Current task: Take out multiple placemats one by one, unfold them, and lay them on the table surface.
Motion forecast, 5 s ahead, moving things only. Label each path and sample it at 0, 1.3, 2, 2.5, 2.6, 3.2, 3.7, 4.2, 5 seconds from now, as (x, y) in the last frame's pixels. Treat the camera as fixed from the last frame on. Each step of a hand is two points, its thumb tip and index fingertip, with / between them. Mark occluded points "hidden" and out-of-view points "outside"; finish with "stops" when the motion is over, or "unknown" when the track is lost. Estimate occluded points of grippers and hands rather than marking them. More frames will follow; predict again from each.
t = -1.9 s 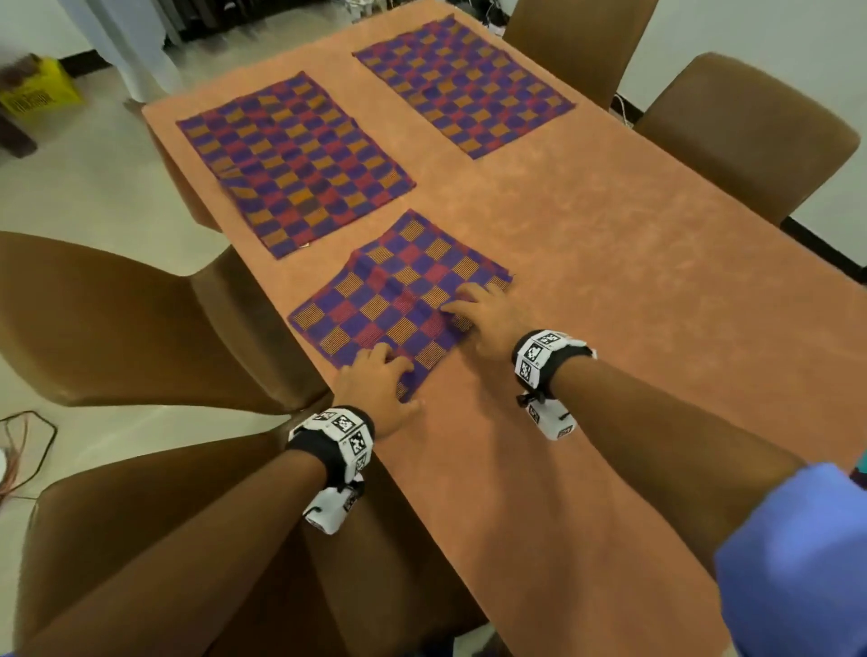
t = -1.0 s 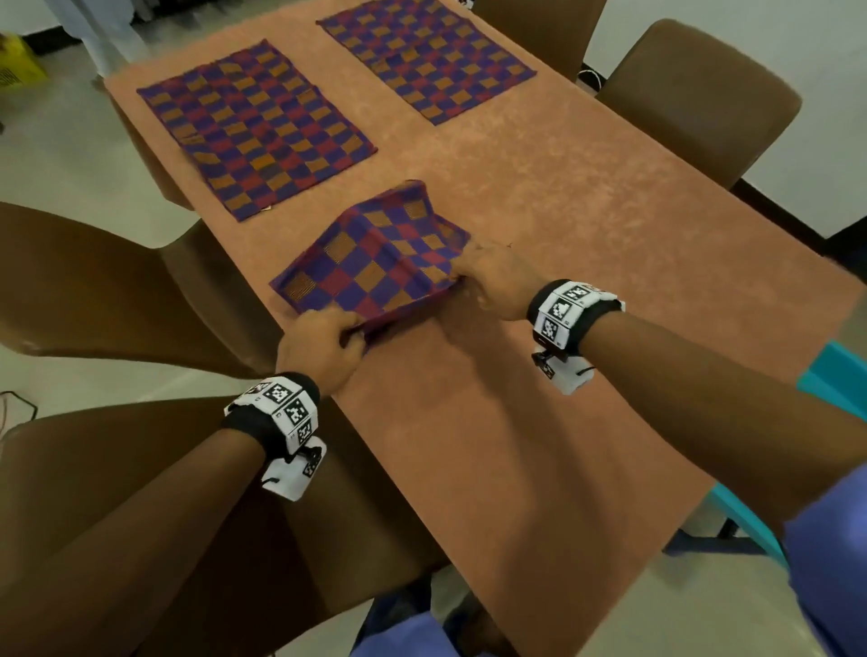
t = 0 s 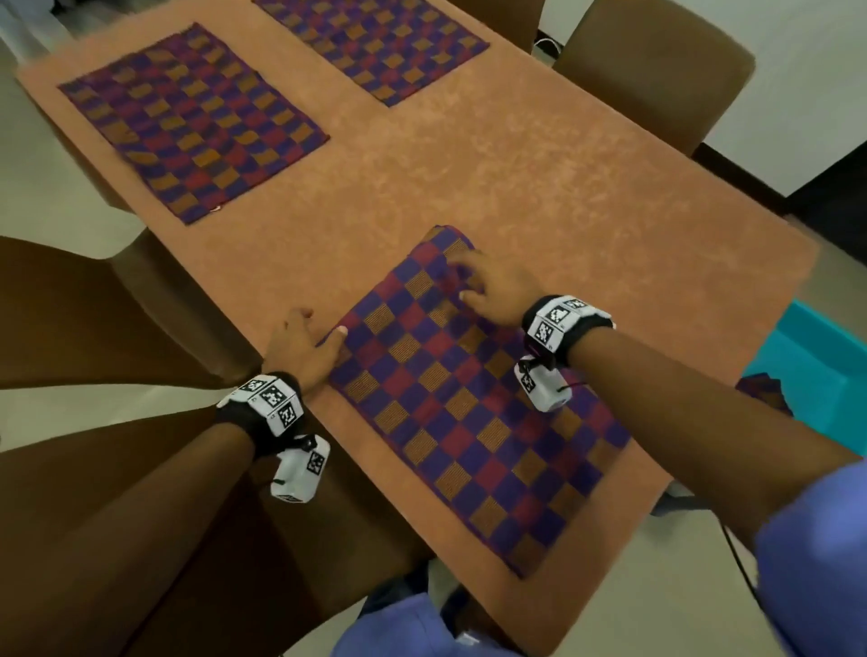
purple checkered placemat: (474, 400) (434, 379) (413, 332) stops
purple checkered placemat: (764, 392) (764, 392) (764, 392) (764, 398) (763, 393) (817, 374) (860, 266) (727, 239) (727, 219)
left hand: (344, 329)/(312, 314) (345, 348)/(322, 301) (727, 387)/(708, 351) (747, 348)/(733, 303) (747, 349)/(734, 304) (755, 347)/(744, 302) (821, 270)/(802, 279) (727, 237)/(725, 223) (711, 216)/(719, 203)
right hand: (463, 297)/(453, 266) (448, 263)/(433, 245) (770, 419)/(761, 407) (753, 413)/(757, 420) (756, 405)/(770, 419) (833, 385)/(841, 387) outside (759, 241)/(740, 237) (765, 259)/(750, 212)

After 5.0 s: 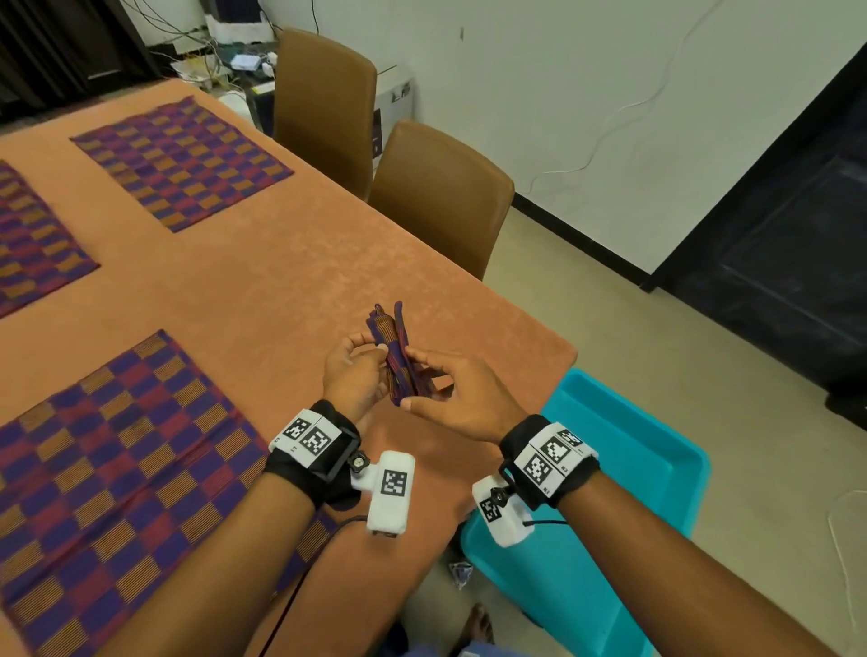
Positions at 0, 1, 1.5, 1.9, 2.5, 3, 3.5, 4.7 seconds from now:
purple checkered placemat: (396, 352) (438, 284) (419, 283) (364, 291) (301, 268) (324, 295) (414, 353) (382, 334)
left hand: (383, 349)/(378, 339) (437, 241)/(432, 233) (396, 242)/(404, 233) (300, 236)/(312, 232) (278, 317)/(290, 311) (318, 377)/(310, 346) (412, 444)/(417, 443) (289, 296)/(276, 296)
right hand: (405, 399)/(404, 347) (420, 201)/(402, 182) (432, 261)/(419, 257) (437, 227)/(427, 227) (389, 234)/(379, 234) (419, 278)/(405, 283) (519, 348)/(510, 352) (384, 240)/(380, 237)

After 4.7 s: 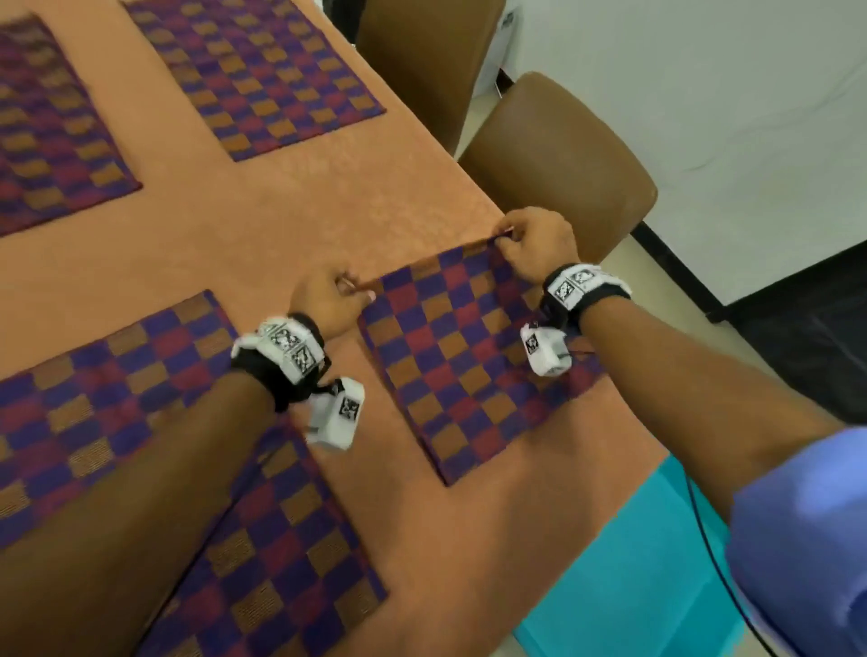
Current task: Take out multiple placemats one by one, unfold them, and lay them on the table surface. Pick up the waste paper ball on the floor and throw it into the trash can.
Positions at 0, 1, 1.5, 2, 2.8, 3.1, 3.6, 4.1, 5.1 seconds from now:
purple checkered placemat: (467, 352) (426, 298) (438, 317) (464, 351) (464, 351) (464, 351) hidden hidden hidden
crumpled paper ball: (455, 572) (455, 572) (455, 572) (455, 572) (455, 572) (455, 572) (455, 572) (455, 572) outside
left hand: (373, 290)/(359, 288) (428, 435)/(428, 393) (458, 464)/(465, 464) (505, 587)/(506, 568) outside outside outside outside outside
right hand: (501, 241)/(494, 233) (561, 319)/(547, 296) (587, 369)/(580, 356) (624, 425)/(605, 423) outside outside outside outside/(444, 628) outside

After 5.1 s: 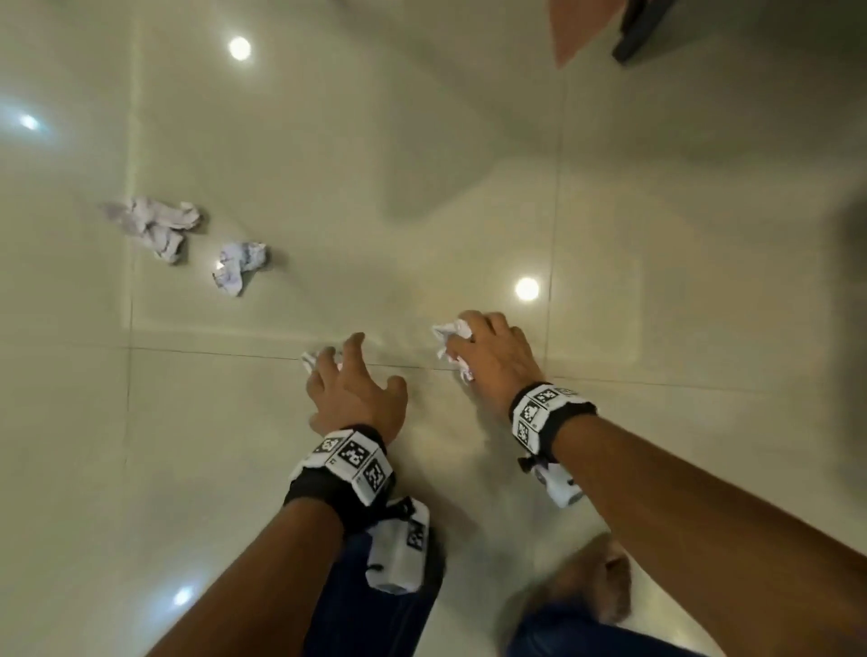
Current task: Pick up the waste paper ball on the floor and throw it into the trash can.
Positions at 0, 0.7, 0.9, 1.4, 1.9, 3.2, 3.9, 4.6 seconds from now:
crumpled paper ball: (238, 265) (198, 270) (231, 266) (81, 168) hidden hidden hidden hidden
large crumpled paper: (160, 225) (160, 225) (183, 225) (98, 273) outside outside hidden hidden
left hand: (397, 374)/(363, 335) (172, 311)/(138, 266) (172, 241)/(145, 205) outside unknown
right hand: (464, 381)/(450, 354) (257, 299)/(242, 287) (287, 288)/(270, 270) (206, 229)/(164, 184) unknown

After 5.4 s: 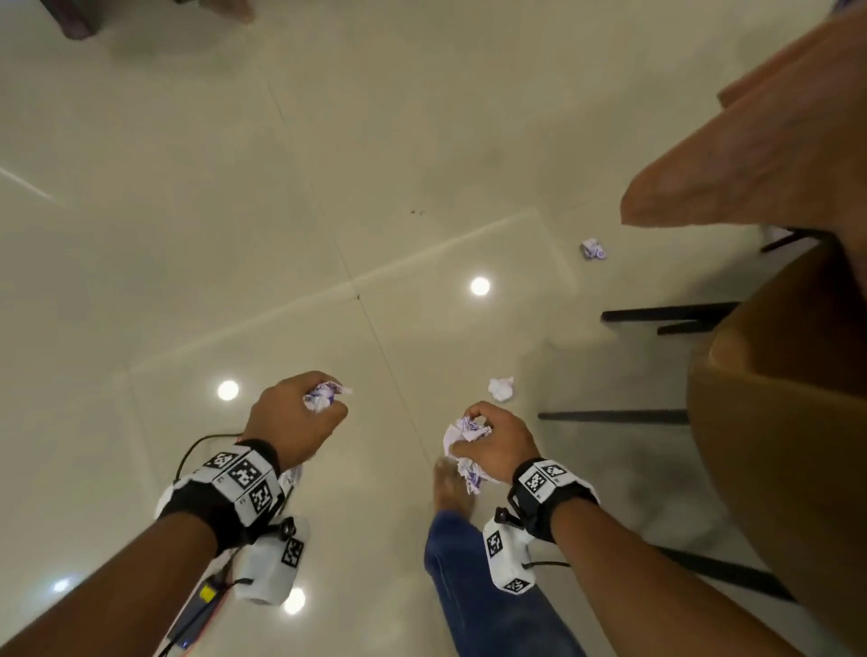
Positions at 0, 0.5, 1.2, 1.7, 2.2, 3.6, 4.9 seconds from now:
crumpled paper ball: (467, 436) (493, 362) (484, 397) hidden hidden hidden hidden
crumpled paper ball: (324, 396) (366, 235) (443, 263) (471, 185) (601, 74) (681, 149) (654, 137)
crumpled paper ball: (501, 389) (503, 385) (506, 380) (524, 273) hidden hidden hidden
crumpled paper ball: hidden (712, 187) (712, 187) (712, 187) (712, 187) hidden (580, 225)
left hand: (340, 406)/(349, 396) (381, 248)/(388, 240) (447, 272)/(454, 268) (476, 193)/(483, 190) (604, 82)/(613, 78) (682, 149)/(681, 148) (651, 137)/(657, 137)
right hand: (453, 452)/(463, 430) (475, 353)/(492, 332) (476, 374)/(488, 375) (507, 261)/(537, 266) (592, 190)/(607, 208) (620, 218)/(634, 225) (584, 222)/(562, 249)

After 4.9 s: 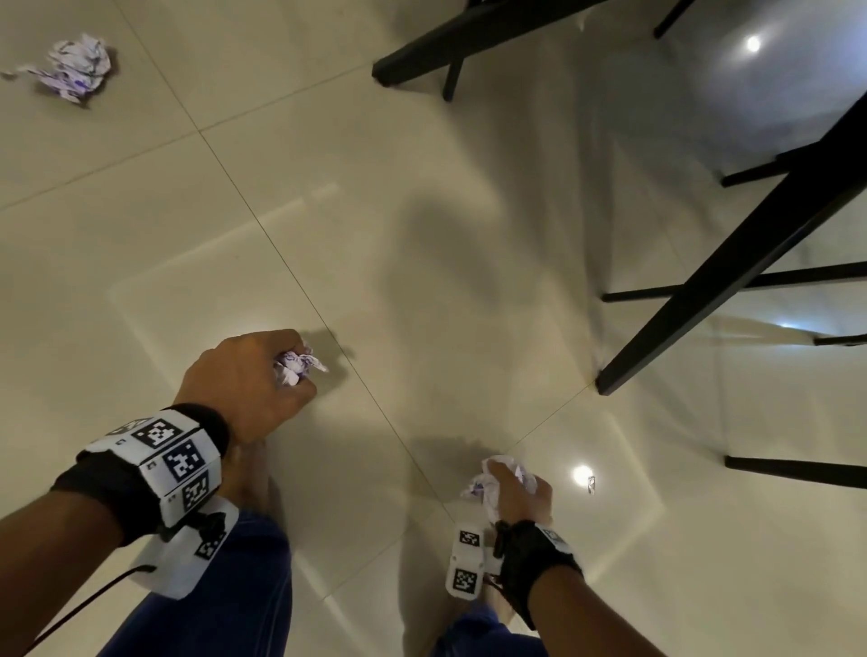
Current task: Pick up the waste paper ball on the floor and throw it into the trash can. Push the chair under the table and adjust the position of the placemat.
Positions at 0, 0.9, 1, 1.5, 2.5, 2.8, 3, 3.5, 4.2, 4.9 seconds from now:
crumpled paper ball: (298, 364) outside outside outside hidden hidden hidden hidden hidden hidden
crumpled paper ball: (504, 480) (126, 175) (73, 136) hidden hidden hidden hidden hidden hidden hidden
crumpled paper ball: (74, 68) (74, 68) (74, 68) (79, 70) outside hidden hidden hidden hidden hidden
left hand: (307, 379)/(309, 364) outside outside outside unknown
right hand: (478, 460)/(508, 473) outside/(42, 138) outside (78, 131)/(43, 92) outside outside outside unknown

